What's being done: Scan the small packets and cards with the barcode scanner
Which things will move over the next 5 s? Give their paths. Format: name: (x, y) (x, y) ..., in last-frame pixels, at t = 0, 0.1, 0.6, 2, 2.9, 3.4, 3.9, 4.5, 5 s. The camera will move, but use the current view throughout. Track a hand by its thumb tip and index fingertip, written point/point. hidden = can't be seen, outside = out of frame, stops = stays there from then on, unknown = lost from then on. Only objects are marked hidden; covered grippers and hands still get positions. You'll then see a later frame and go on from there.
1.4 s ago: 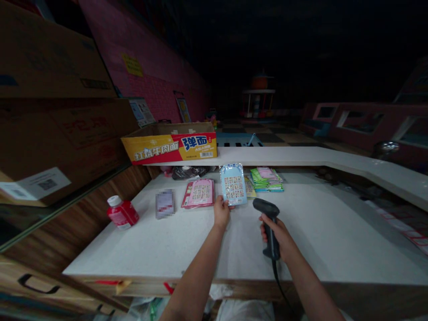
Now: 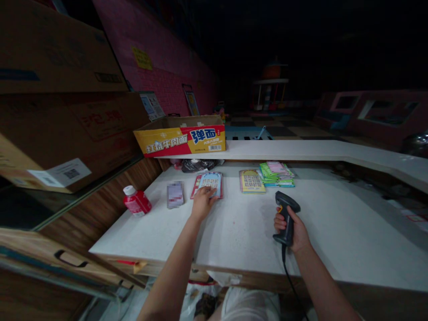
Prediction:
black barcode scanner: (286, 215) (287, 215) (289, 215) (286, 212) (279, 216) (274, 223) (271, 218) (290, 216) (291, 217)
yellow card packet: (251, 181) (251, 181) (251, 181) (250, 183) (240, 181) (240, 181) (241, 181) (243, 185) (208, 180)
left hand: (215, 196)/(216, 189) (218, 197)/(218, 191) (220, 196)/(218, 190) (240, 186)/(239, 189) (237, 193)/(233, 194) (235, 194)/(233, 195) (236, 193)/(233, 194) (233, 192)/(234, 196) (197, 185)/(200, 184)
right hand: (285, 208)/(281, 209) (285, 208)/(281, 209) (287, 207)/(283, 209) (284, 204)/(280, 207) (271, 210)/(269, 215) (264, 221)/(269, 230) (261, 217)/(266, 226) (288, 210)/(284, 213) (288, 209)/(284, 212)

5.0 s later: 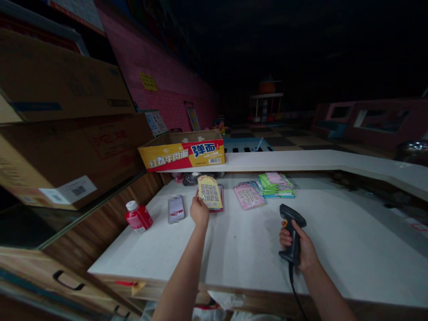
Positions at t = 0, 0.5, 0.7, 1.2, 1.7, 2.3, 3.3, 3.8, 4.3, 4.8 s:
black barcode scanner: (293, 229) (293, 229) (292, 229) (293, 229) (292, 228) (292, 226) (270, 229) (274, 229) (286, 225) (288, 226)
pink card packet: (249, 195) (249, 195) (249, 195) (249, 195) (249, 195) (252, 189) (237, 190) stops
left hand: (199, 198)/(202, 197) (215, 213)/(217, 203) (212, 211)/(218, 207) (214, 212)/(220, 207) (228, 210)/(231, 208) (244, 200)/(238, 197) (235, 204)/(234, 203) (237, 202)/(235, 202) (236, 206)/(235, 204) (227, 203)/(228, 203)
right hand: (289, 221)/(286, 224) (290, 221)/(286, 224) (290, 221)/(286, 224) (289, 222)/(286, 223) (289, 220)/(285, 222) (289, 218)/(284, 220) (259, 227)/(265, 235) (263, 226)/(269, 237) (285, 217)/(280, 220) (284, 218)/(281, 221)

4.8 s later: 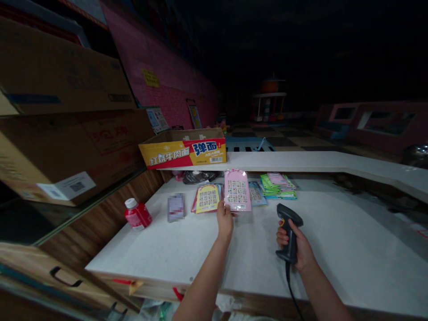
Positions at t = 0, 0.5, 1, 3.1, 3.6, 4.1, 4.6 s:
black barcode scanner: (290, 228) (290, 229) (289, 228) (288, 225) (289, 225) (285, 228) (275, 233)
pink card packet: (237, 191) (207, 197) stops
light blue card packet: (257, 193) (257, 193) (257, 193) (255, 190) (255, 197) (239, 190) (240, 190)
left hand: (227, 203)/(229, 203) (195, 206)/(194, 204) (213, 211)/(217, 204) (242, 200)/(239, 196) (246, 208)/(243, 205) (236, 202)/(234, 200) (236, 206)/(234, 202)
right hand: (286, 221)/(283, 223) (286, 221)/(283, 224) (286, 221)/(283, 224) (286, 216)/(282, 219) (286, 216)/(282, 220) (279, 220)/(277, 224) (264, 231)/(269, 240)

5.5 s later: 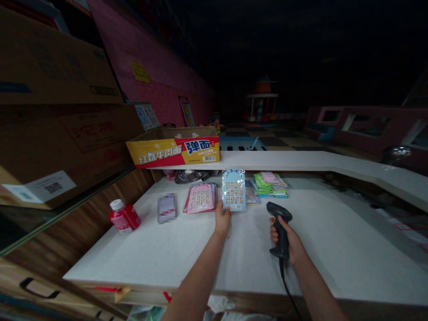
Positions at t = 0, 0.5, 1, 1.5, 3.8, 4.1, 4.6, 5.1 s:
light blue card packet: (233, 191) (224, 189) (203, 196) stops
purple card packet: (251, 192) (251, 192) (251, 192) (251, 192) (247, 189) (247, 189) (244, 193) (236, 185)
left hand: (232, 204)/(229, 201) (219, 204)/(217, 199) (194, 205)/(189, 199) (211, 210)/(211, 202) (237, 197)/(235, 197) (234, 196)/(233, 196) (237, 200)/(232, 196) (235, 201)/(230, 200)

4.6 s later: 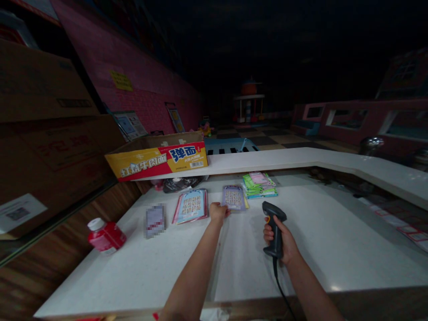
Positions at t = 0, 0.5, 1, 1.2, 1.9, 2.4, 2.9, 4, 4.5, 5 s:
black barcode scanner: (274, 226) (275, 227) (261, 233) (261, 233) (269, 228) (275, 229) stops
purple card packet: (233, 198) (224, 191) (226, 192) (227, 192) (227, 193) (226, 196) (191, 206) stops
yellow card packet: (246, 202) (246, 202) (246, 202) (246, 202) (246, 202) (246, 202) (246, 202) (246, 202) (238, 194) (235, 200)
left hand: (228, 205)/(224, 202) (225, 207)/(221, 206) (226, 207)/(222, 208) (226, 208)/(223, 208) (227, 208)/(223, 208) (224, 210)/(221, 208) (179, 219)/(178, 212) (223, 209)/(223, 208) (229, 203)/(227, 200) (233, 210)/(235, 205)
right hand: (272, 216)/(268, 220) (272, 219)/(269, 221) (251, 232)/(257, 237) (251, 233)/(257, 240) (264, 219)/(261, 225) (272, 219)/(268, 222) (272, 220)/(269, 223) (272, 218)/(269, 222) stops

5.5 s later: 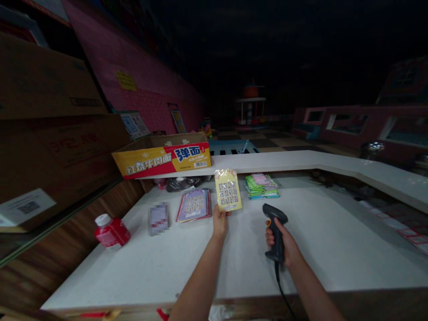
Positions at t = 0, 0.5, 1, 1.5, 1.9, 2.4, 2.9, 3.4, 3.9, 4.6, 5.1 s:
black barcode scanner: (276, 227) (265, 230) (266, 229) (283, 225) (282, 225) (283, 227) (283, 226) (282, 222) (287, 219) stops
yellow card packet: (228, 191) (226, 191) (227, 191) (229, 191) (224, 193) (194, 206) stops
small pink and green packet: (259, 179) (259, 179) (259, 179) (259, 179) (259, 179) (259, 179) (259, 179) (259, 179) (259, 179) (260, 176) (242, 196)
left hand: (225, 205)/(225, 205) (225, 207)/(226, 204) (227, 206)/(226, 206) (228, 206)/(227, 206) (222, 206)/(221, 204) (182, 220)/(181, 215) (200, 217)/(201, 211) (225, 204)/(227, 198) (255, 181)/(251, 181) (254, 177)/(255, 179) (243, 201)/(236, 200)
right hand: (272, 218)/(268, 223) (255, 231)/(260, 234) (255, 228)/(261, 235) (280, 217)/(275, 221) (279, 217)/(275, 220) (279, 219)/(277, 222) (279, 219)/(278, 221) (278, 214)/(276, 218) (286, 211)/(281, 215) stops

